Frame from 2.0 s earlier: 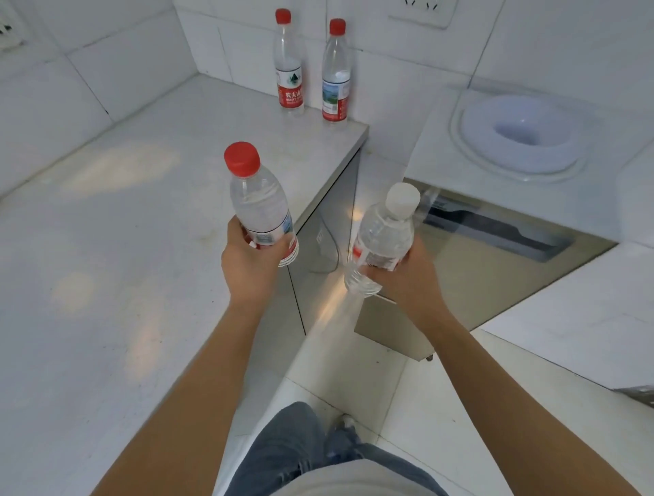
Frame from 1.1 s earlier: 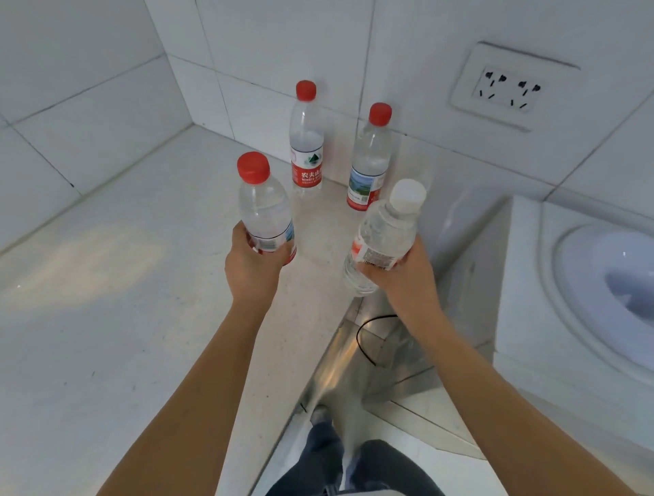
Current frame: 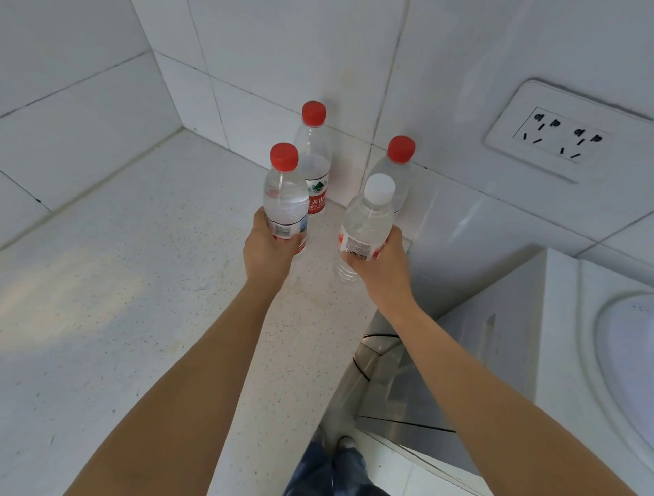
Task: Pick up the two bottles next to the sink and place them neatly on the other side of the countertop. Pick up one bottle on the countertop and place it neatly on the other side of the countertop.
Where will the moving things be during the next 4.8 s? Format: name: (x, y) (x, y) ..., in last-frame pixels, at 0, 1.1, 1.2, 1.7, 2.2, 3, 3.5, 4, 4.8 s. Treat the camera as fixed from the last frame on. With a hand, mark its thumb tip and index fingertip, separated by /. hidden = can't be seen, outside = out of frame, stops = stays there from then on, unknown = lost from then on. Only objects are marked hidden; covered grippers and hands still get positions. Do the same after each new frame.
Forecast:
left hand: (304, 231)/(271, 208) (286, 249)/(252, 225) (285, 269)/(257, 242) (250, 457)/(223, 423) outside unknown
right hand: (339, 252)/(374, 219) (371, 271)/(378, 250) (380, 285)/(384, 260) (396, 411)/(376, 360) outside unknown

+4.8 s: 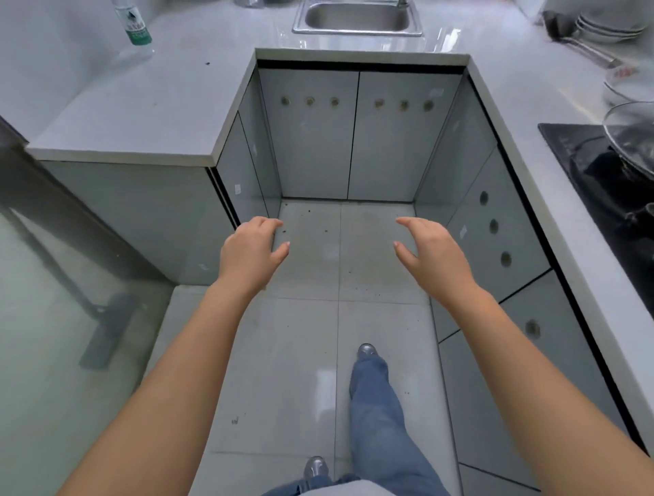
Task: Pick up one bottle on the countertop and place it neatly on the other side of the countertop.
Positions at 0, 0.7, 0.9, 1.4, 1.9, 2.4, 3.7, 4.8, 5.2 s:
green-capped water bottle: (132, 20) (132, 20) (132, 20) (132, 20) (132, 20) (132, 20) (132, 20) (135, 7) outside
left hand: (286, 239)/(278, 220) (308, 121)/(298, 114) (301, 102)/(292, 94) (278, 55)/(271, 50) (254, 35)/(247, 32) (225, 26)/(214, 25) (163, 71)/(142, 71) (163, 74)/(146, 76) (160, 72)/(145, 75)
right hand: (397, 240)/(401, 216) (384, 112)/(381, 101) (371, 92)/(367, 83) (333, 38)/(331, 30) (302, 10)/(297, 3) (269, 4)/outside (155, 3)/outside outside outside

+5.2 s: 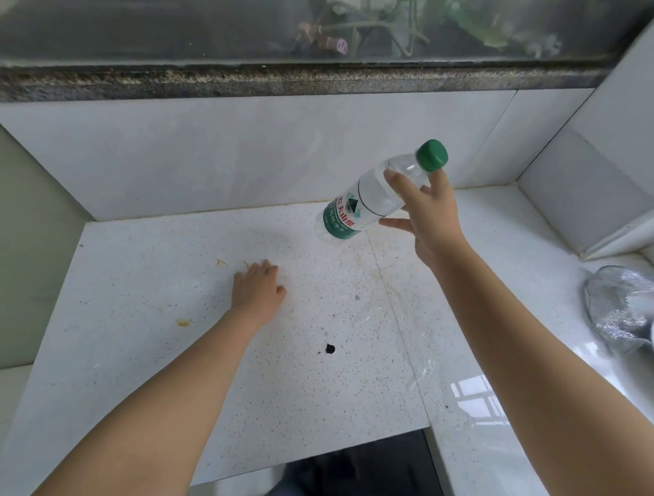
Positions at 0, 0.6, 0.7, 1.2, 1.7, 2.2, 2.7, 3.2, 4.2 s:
green-capped water bottle: (375, 194) (325, 233) (305, 241) (67, 332) outside outside hidden hidden hidden
left hand: (279, 284)/(273, 263) (267, 294)/(258, 266) (248, 307)/(239, 278) (12, 462)/(12, 416) outside outside unknown
right hand: (388, 171)/(399, 159) (346, 217)/(354, 202) (324, 224)/(330, 208) (25, 334)/(48, 298) outside unknown

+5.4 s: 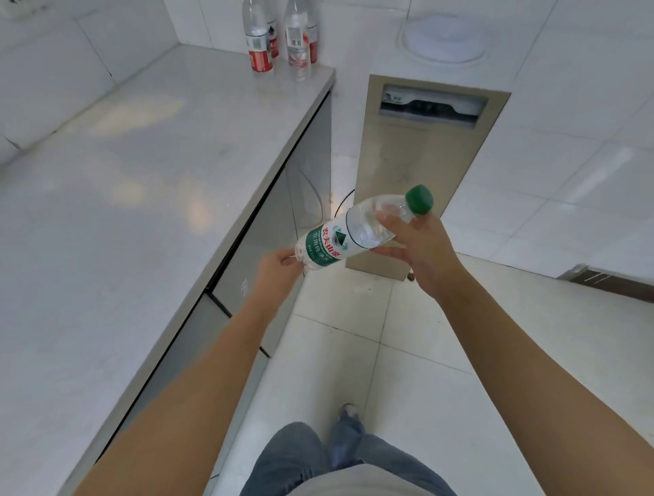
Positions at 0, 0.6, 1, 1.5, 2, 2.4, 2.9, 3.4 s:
green-capped water bottle: (357, 230) (343, 126) (327, 75) (316, 41) (292, 46) (270, 31) (259, 31) (257, 35)
left hand: (307, 262)/(312, 253) (300, 158)/(302, 152) (287, 108)/(292, 101) (287, 78)/(290, 74) (270, 85)/(271, 83) (252, 98)/(246, 89) (250, 105)/(242, 97) (250, 106)/(241, 97)
right hand: (377, 212)/(380, 203) (358, 103)/(358, 101) (336, 50)/(339, 52) (320, 14)/(325, 15) (291, 16)/(298, 15) (265, 21)/(268, 12) (248, 23)/(251, 15) (251, 30)/(252, 19)

